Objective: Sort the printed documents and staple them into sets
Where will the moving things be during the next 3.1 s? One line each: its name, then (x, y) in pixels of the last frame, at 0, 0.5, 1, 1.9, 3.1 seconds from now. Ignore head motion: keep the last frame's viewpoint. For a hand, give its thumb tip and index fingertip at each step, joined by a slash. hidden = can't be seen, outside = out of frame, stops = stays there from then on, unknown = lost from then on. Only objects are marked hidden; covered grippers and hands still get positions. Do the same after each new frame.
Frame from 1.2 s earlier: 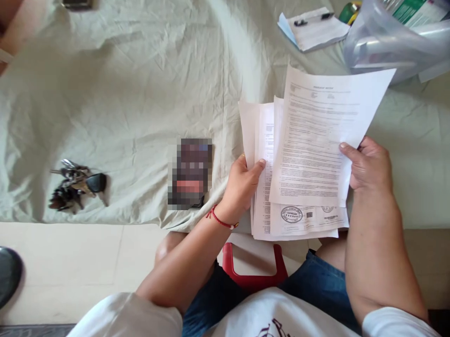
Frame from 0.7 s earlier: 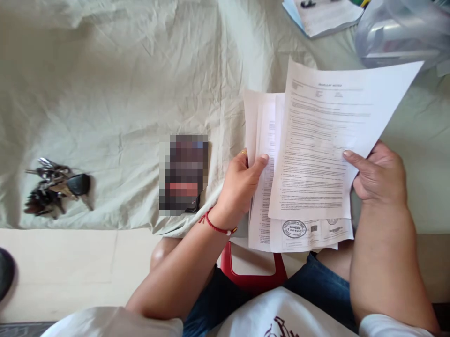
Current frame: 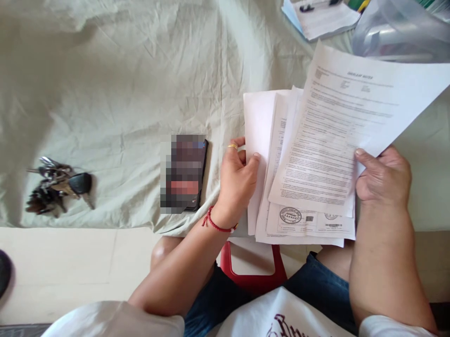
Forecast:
stack of printed documents: (320, 150) (322, 143) (323, 143) (318, 150) (330, 140)
left hand: (263, 153)/(252, 145) (255, 160)/(256, 157) (272, 144)/(262, 164) (262, 143)/(247, 155) unknown
right hand: (349, 150)/(363, 139) (350, 151)/(360, 138) (351, 151)/(364, 139) (344, 154)/(357, 142) (364, 150)/(376, 138)

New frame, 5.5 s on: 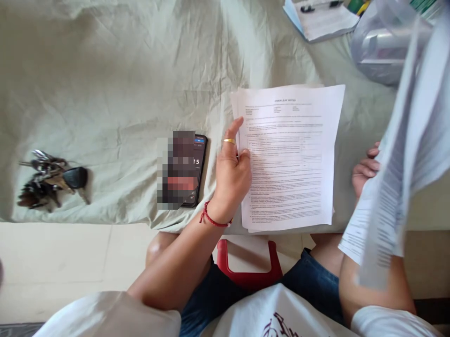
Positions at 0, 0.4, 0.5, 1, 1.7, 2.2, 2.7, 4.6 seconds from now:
stack of printed documents: hidden (319, 157) (326, 145) (323, 138) (317, 142) (308, 157) (307, 160) (311, 158)

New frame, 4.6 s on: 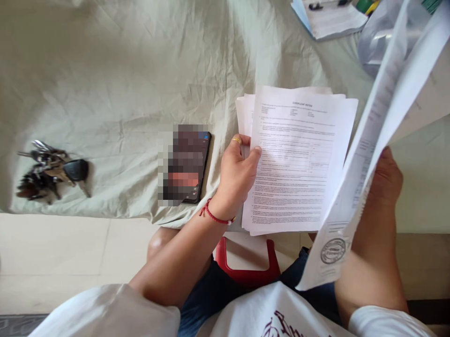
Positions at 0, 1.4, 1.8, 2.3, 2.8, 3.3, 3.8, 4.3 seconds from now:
stack of printed documents: (315, 157) (323, 136) (325, 136) (324, 136) (320, 139) (316, 141) (311, 146) (311, 148)
left hand: (257, 147)/(252, 147) (257, 152)/(242, 119) (262, 157)/(268, 155) (263, 140)/(266, 155) (264, 146)/(267, 156) (261, 148)/(263, 154) (257, 145)/(256, 151) (256, 148)/(254, 148)
right hand: (358, 148)/(372, 137) (352, 150)/(361, 138) (352, 150)/(360, 141) (352, 149)/(361, 141) (347, 148)/(355, 143) (345, 148)/(352, 145) (354, 146)/(354, 148) (357, 147)/(358, 148)

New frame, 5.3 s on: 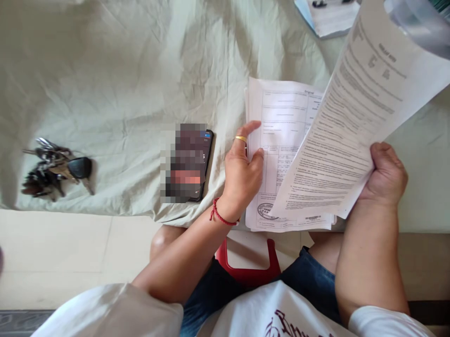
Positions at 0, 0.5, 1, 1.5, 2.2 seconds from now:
stack of printed documents: (323, 140) (323, 145) (320, 143) (310, 151) (300, 154)
right hand: (370, 144)/(373, 151) (368, 144)/(372, 150) (364, 145)/(368, 150) (352, 146)/(355, 153) (333, 150)/(338, 157)

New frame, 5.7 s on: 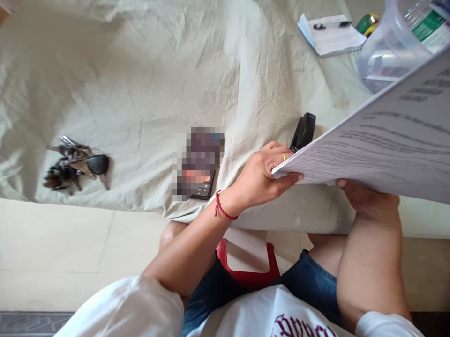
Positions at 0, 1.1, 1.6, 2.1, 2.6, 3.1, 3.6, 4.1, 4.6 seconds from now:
stack of printed documents: (380, 145) (381, 129) (361, 111) (320, 151) (308, 192) (304, 194) (301, 205) (302, 207) (307, 208)
left hand: (311, 177)/(296, 180) (305, 178)/(301, 169) (312, 170)/(294, 173) (296, 147)/(292, 151) (299, 158)/(293, 166) (291, 148)/(290, 163) (304, 161)/(298, 176) (305, 154)/(296, 181) (303, 149)/(299, 177)

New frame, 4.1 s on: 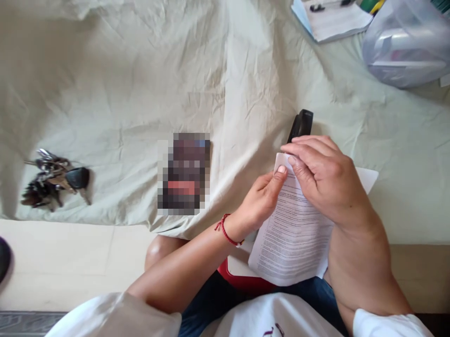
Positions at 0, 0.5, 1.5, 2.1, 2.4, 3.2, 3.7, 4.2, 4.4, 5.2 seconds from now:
stack of printed documents: (295, 223) (301, 223) (304, 220) (299, 225) (297, 226) (297, 234) (296, 237) (286, 230) (285, 230) (301, 178)
black stapler: (301, 127) (301, 127) (301, 127) (301, 127) (300, 139) (297, 142) (295, 142) (301, 137) (298, 137) hidden
left hand: (297, 161)/(289, 190) (295, 155)/(293, 185) (276, 167)/(276, 182) (274, 166)/(272, 176) (275, 167)/(273, 175) (275, 170)/(274, 181) (278, 170)/(274, 181) (285, 180)/(280, 189) (292, 186)/(287, 197) (261, 133)/(252, 147)
right hand: (293, 158)/(274, 154) (292, 163)/(269, 152) (309, 152)/(307, 163) (312, 153)/(291, 131) (311, 157)/(289, 139) (299, 162)/(285, 148) (298, 161)/(285, 149) (309, 152)/(300, 136) (307, 151)/(299, 139) (365, 143)/(357, 135)

